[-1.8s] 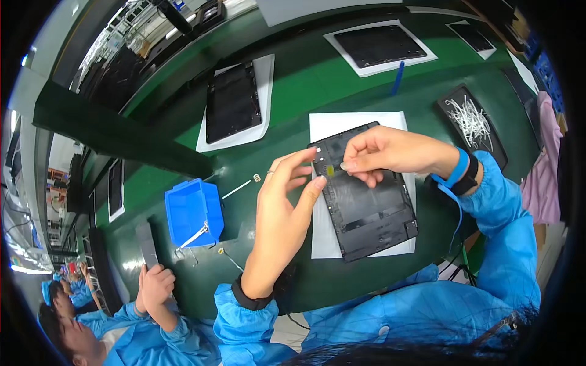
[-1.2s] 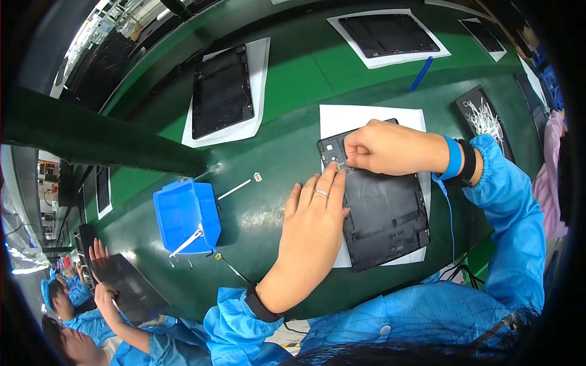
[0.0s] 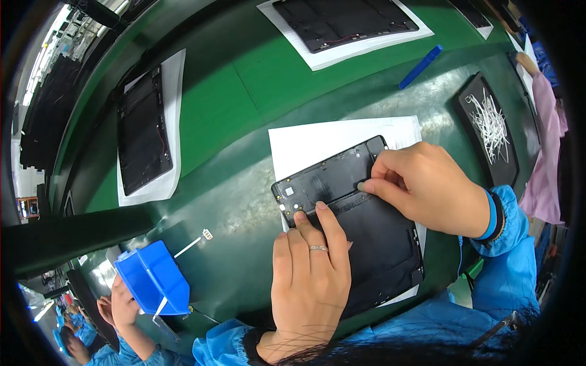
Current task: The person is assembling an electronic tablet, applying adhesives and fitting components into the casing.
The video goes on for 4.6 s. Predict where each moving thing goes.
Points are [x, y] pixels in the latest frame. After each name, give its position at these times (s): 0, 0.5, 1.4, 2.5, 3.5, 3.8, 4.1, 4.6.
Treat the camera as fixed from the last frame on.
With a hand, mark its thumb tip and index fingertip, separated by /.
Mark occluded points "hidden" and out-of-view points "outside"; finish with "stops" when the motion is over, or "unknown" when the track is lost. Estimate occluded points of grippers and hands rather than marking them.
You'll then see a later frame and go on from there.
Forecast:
black tablet casing: [355, 227] [355, 227] [355, 227] [352, 229] [140, 135] stops
black tablet casing: [346, 20] [346, 20] [346, 20] [346, 20] [346, 20] [346, 20] [308, 33] [348, 144]
white foam sheet: [350, 213] [350, 213] [350, 213] [355, 221] [137, 136] stops
white foam sheet: [344, 26] [344, 26] [344, 26] [344, 26] [344, 26] [308, 31] [347, 23] [387, 189]
blue plastic pry tool: [420, 67] [420, 67] [420, 67] [420, 67] [420, 67] [412, 48] [410, 35] [432, 17]
thin flex cable with yellow tip: [333, 200] [331, 210] [330, 214] [331, 198] hidden hidden hidden hidden
left hand: [338, 245]/[320, 208] [214, 229]/[190, 185] [284, 262]/[258, 216] [328, 287]/[301, 267] [261, 107]/[236, 111] [238, 93]/[216, 105] [257, 101]/[238, 108] [397, 264]/[387, 257]
right hand: [372, 188]/[387, 186] [377, 195]/[389, 188] [382, 179]/[411, 173] [400, 215]/[417, 201] [388, 90]/[405, 48] [377, 79]/[384, 70] [390, 65]/[388, 67] [402, 43]/[397, 36]

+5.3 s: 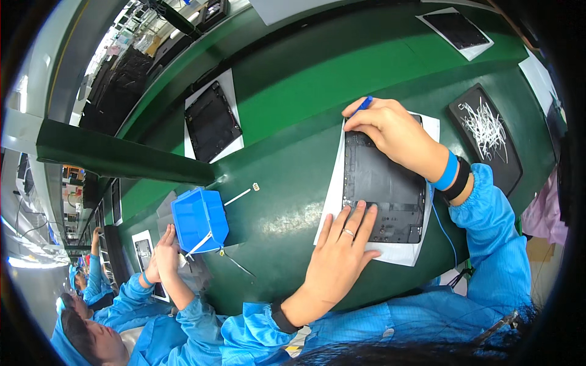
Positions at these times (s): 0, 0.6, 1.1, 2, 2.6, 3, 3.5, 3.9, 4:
black tablet casing: [385, 180] [385, 180] [384, 180] [377, 198] stops
white foam sheet: [380, 188] [380, 188] [383, 187] [376, 204] stops
blue plastic pry tool: [360, 109] [364, 219] [450, 115] [415, 136] [436, 200] [436, 233] [417, 79] [413, 83] [413, 83]
thin flex cable with yellow tip: [240, 196] [240, 196] [240, 196] [240, 196] [240, 196] [240, 196] [260, 186] [277, 177] [314, 197]
left hand: [373, 251]/[373, 212] [322, 213]/[351, 187] [344, 217]/[355, 196] [368, 236]/[362, 186] [373, 242]/[365, 187] [372, 239]/[364, 184] [263, 186]/[258, 176] [281, 181]/[271, 171] [320, 177]/[310, 162]
right hand: [359, 125]/[351, 122] [378, 232]/[354, 236] [441, 124]/[430, 112] [417, 155]/[411, 157] [439, 215]/[430, 219] [443, 242]/[436, 250] [416, 93]/[407, 87] [413, 135]/[409, 123] [370, 195]/[364, 184]

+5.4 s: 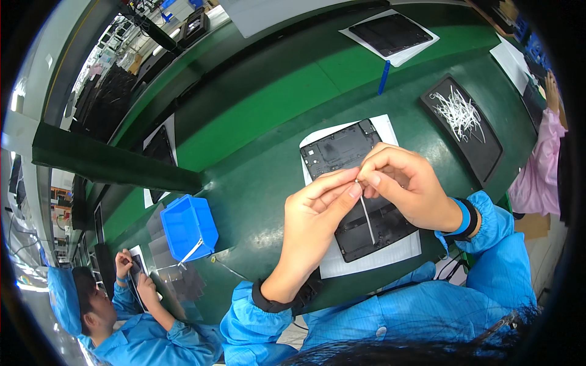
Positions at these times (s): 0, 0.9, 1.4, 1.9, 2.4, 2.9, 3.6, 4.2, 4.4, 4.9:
thin flex cable with yellow tip: [365, 212] [365, 183] [364, 213] [354, 185] [385, 181] [384, 173] [365, 169] [332, 165] [335, 167] [340, 169]
left hand: [353, 190]/[353, 170] [360, 190]/[357, 173] [347, 187]/[347, 170] [351, 185]/[349, 175] [355, 191]/[352, 181] [371, 207]/[371, 190] [337, 187]/[342, 177] [320, 209]/[315, 179] [329, 213]/[325, 183] [332, 214]/[329, 180]
right hand: [369, 181]/[362, 179] [373, 185]/[370, 180] [458, 108]/[459, 115] [446, 130]/[446, 130] [420, 214]/[420, 201] [389, 207]/[389, 197] [388, 158]/[381, 142] [334, 159]/[344, 161] [339, 162]/[349, 161] [347, 164]/[356, 164]

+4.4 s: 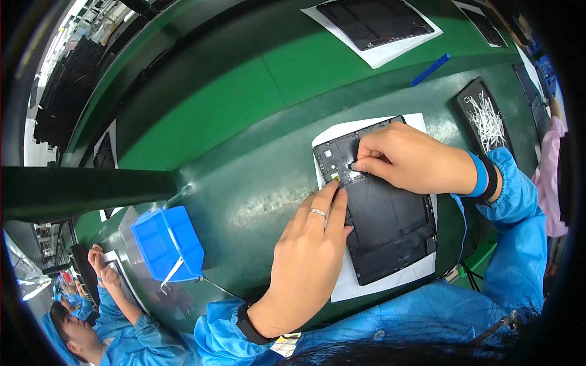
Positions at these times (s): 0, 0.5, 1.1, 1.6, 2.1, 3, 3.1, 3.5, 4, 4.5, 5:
black tablet casing: [378, 201] [378, 201] [378, 201] [378, 201] [378, 201] [378, 201] [378, 201] [362, 196] [214, 82] [171, 112] [171, 112]
black tablet casing: [374, 21] [374, 21] [374, 21] [374, 21] [374, 21] [374, 21] [374, 21] [374, 21] [374, 21] [318, 33] [334, 134]
white foam sheet: [376, 208] [376, 208] [376, 208] [376, 208] [376, 208] [376, 208] [376, 208] [364, 203] [220, 86] [180, 113] [180, 113]
white foam sheet: [372, 27] [372, 27] [372, 27] [372, 27] [372, 27] [372, 27] [372, 27] [372, 27] [372, 27] [319, 38] [338, 154]
blue plastic pry tool: [430, 70] [430, 70] [430, 70] [430, 70] [430, 70] [430, 70] [430, 70] [430, 70] [430, 70] [420, 60] [456, 111]
thin flex cable with yellow tip: [355, 173] [360, 175] [370, 175] [367, 176] [365, 179] [363, 172] [363, 172] [363, 172] hidden hidden hidden
left hand: [344, 230]/[342, 194] [344, 228]/[346, 188] [353, 221]/[350, 191] [360, 223]/[353, 188] [375, 232]/[357, 189] [352, 235]/[332, 205] [346, 243]/[323, 221] [325, 212]/[310, 197] [202, 76]/[186, 80] [298, 68]/[285, 82] [354, 196]/[342, 183]
right hand: [359, 167]/[369, 164] [369, 169]/[377, 168] [399, 162]/[407, 164] [399, 162]/[406, 161] [399, 164]/[407, 161] [414, 175]/[437, 183] [419, 190]/[440, 196] [406, 204]/[418, 209] [403, 184]/[413, 180] [396, 65]/[398, 63] [428, 88]/[412, 80]

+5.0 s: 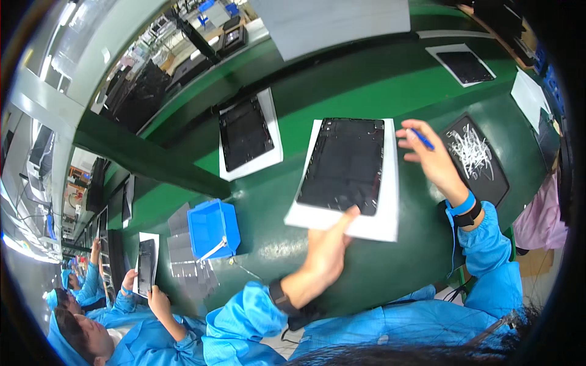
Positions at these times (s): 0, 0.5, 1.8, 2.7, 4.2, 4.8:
black tablet casing: [344, 165] [365, 195] stops
white foam sheet: [346, 178] [368, 202] stops
blue plastic pry tool: [422, 139] [333, 147] [398, 166] [406, 105] [402, 110] [402, 110]
thin flex cable with yellow tip: [247, 272] [247, 272] [247, 272] [247, 272] [368, 210] [372, 211]
left hand: [353, 206]/[348, 200] [348, 216]/[344, 190] [347, 224]/[357, 183] [307, 228]/[309, 210] [365, 220]/[364, 200] [383, 176]/[388, 173]
right hand: [410, 128]/[402, 124] [329, 153]/[331, 151] [397, 179]/[401, 174] [402, 111]/[407, 110] [373, 214]/[370, 214] [436, 163]/[429, 170]

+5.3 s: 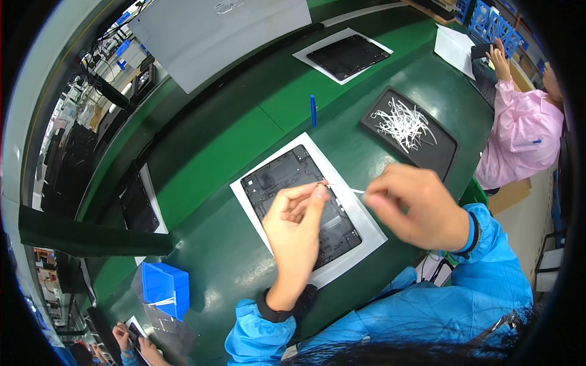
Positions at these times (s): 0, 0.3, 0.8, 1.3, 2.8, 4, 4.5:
thin flex cable with yellow tip: [346, 188] [343, 183] [289, 220] [278, 184] [294, 198] [294, 203] [301, 212]
left hand: [321, 191]/[316, 184] [341, 202]/[336, 195] [278, 220]/[277, 215] [244, 205]/[239, 195] [275, 227]/[279, 199] [273, 227]/[283, 200] [277, 233]/[285, 207]
right hand: [374, 202]/[374, 199] [358, 202]/[359, 195] [410, 128]/[404, 118] [272, 186]/[281, 188] [314, 178]/[316, 178] [313, 178]/[317, 176] [310, 167]/[331, 167]

